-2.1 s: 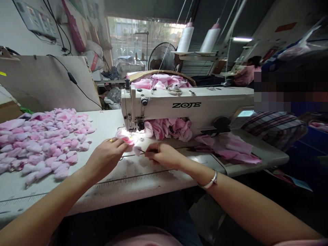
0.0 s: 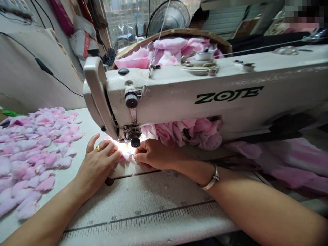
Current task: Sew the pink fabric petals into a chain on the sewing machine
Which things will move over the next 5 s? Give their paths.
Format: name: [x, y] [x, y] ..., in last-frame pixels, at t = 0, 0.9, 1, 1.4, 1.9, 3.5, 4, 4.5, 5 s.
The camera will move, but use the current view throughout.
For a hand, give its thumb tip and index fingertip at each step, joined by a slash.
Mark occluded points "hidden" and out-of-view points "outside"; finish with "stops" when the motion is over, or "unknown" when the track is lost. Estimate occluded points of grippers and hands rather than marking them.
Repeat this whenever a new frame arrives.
pink fabric petal: [125, 156] [123, 153] [123, 154] [123, 153] [124, 153] [124, 153] [124, 153] [125, 152] [120, 148]
left hand: [117, 156]/[121, 155] [120, 156]/[124, 156] [118, 154]/[121, 152] [120, 159]/[127, 155] [124, 156]/[130, 154] [121, 156]/[130, 154] [125, 152]/[126, 151] [124, 153]/[125, 153] [120, 159]/[131, 153]
right hand: [137, 159]/[143, 165] [135, 156]/[141, 162] [136, 156]/[141, 160] [136, 155]/[142, 163] [135, 154]/[141, 162] [137, 153]/[142, 159] [143, 157]/[143, 157] [140, 157]/[137, 160] [140, 152]/[144, 153]

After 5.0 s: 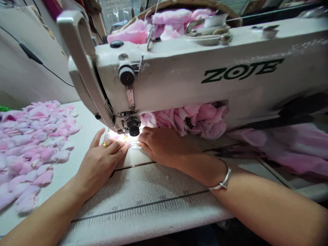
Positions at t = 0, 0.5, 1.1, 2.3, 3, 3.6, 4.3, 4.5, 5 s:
left hand: [119, 151]/[131, 145] [122, 154]/[131, 144] [121, 144]/[123, 142] [125, 151]/[129, 149] [122, 149]/[128, 147] [119, 144]/[121, 140] [123, 150]/[126, 151] [123, 145]/[124, 146] [124, 146]/[125, 146]
right hand: [140, 143]/[144, 144] [143, 141]/[145, 146] [144, 137]/[144, 140] [140, 149]/[140, 150] [137, 149]/[136, 152] [137, 147]/[136, 148] [140, 150]/[138, 152] [142, 146]/[141, 149] [143, 146]/[142, 150]

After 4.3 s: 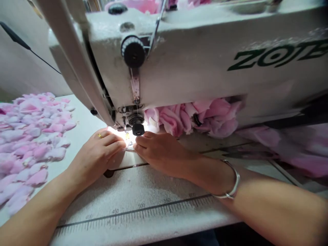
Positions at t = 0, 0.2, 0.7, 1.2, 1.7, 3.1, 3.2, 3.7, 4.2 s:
pink fabric petal: [122, 138] [122, 138] [122, 138] [118, 135] [116, 134] [116, 138] [118, 136] [119, 139] [120, 139]
left hand: [124, 149]/[126, 149] [123, 143]/[125, 143] [124, 144]/[126, 144] [124, 150]/[130, 144] [123, 153]/[131, 143] [121, 156]/[129, 155] [122, 154]/[127, 153] [119, 143]/[124, 141] [121, 146]/[124, 145]
right hand: [142, 148]/[140, 150] [144, 144]/[143, 147] [145, 144]/[144, 148] [146, 141]/[145, 145] [145, 138]/[146, 144] [137, 141]/[134, 145] [139, 140]/[136, 144] [146, 140]/[144, 142] [147, 142]/[145, 143]

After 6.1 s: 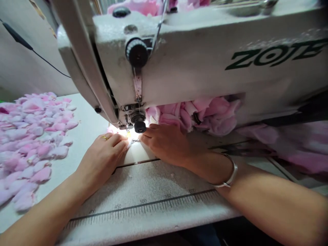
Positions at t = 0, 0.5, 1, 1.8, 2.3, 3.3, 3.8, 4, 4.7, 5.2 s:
left hand: [129, 147]/[130, 144] [127, 145]/[128, 143] [125, 148]/[127, 142] [126, 148]/[129, 142] [127, 147]/[129, 137] [124, 144]/[127, 138] [124, 151]/[130, 141] [123, 151]/[131, 140] [124, 151]/[132, 142] [123, 149]/[130, 140]
right hand: [146, 141]/[146, 142] [147, 134]/[147, 139] [148, 135]/[148, 137] [147, 138]/[146, 139] [147, 137]/[146, 139] [146, 137]/[144, 141] [147, 138]/[146, 140] [145, 137]/[146, 140] [147, 136]/[147, 138] [148, 133]/[148, 139]

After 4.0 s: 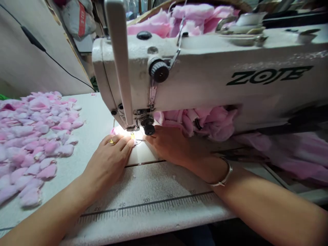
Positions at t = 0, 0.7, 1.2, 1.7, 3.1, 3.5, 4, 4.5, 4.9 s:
pink fabric petal: [122, 135] [120, 134] [118, 134] [119, 132] [122, 134] [100, 130] [95, 127] hidden hidden
left hand: [127, 152]/[135, 142] [129, 152]/[136, 144] [128, 150]/[134, 142] [127, 150]/[134, 141] [122, 137]/[123, 139] [93, 119]/[99, 122] [98, 118]/[94, 117] [112, 115]/[114, 111] [123, 150]/[129, 146]
right hand: [149, 140]/[149, 142] [151, 139]/[150, 141] [152, 137]/[151, 142] [153, 135]/[151, 141] [149, 135]/[152, 138] [150, 135]/[150, 136] [149, 135]/[148, 134] [153, 133]/[152, 137] [153, 140]/[150, 137]

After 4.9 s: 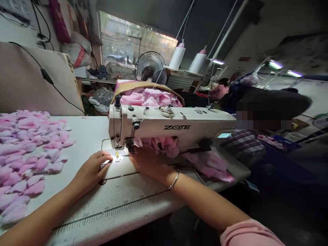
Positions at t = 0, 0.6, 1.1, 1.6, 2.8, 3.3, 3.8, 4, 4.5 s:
pink fabric petal: hidden hidden [136, 163] [121, 169] [110, 168] [111, 167] stops
metal tweezers: hidden [139, 144] [149, 159] [134, 164] hidden hidden hidden hidden hidden
left hand: [110, 164]/[114, 161] [110, 165]/[114, 164] [122, 167]/[124, 157] [116, 173]/[121, 168] [118, 162]/[112, 162] [117, 160]/[113, 154] [76, 194]/[84, 186] [42, 211]/[49, 208] outside
right hand: [133, 156]/[131, 154] [140, 146]/[142, 146] [143, 159]/[146, 160] [128, 168]/[128, 167] [122, 183]/[115, 176] [132, 174]/[124, 165] [142, 171]/[135, 165] stops

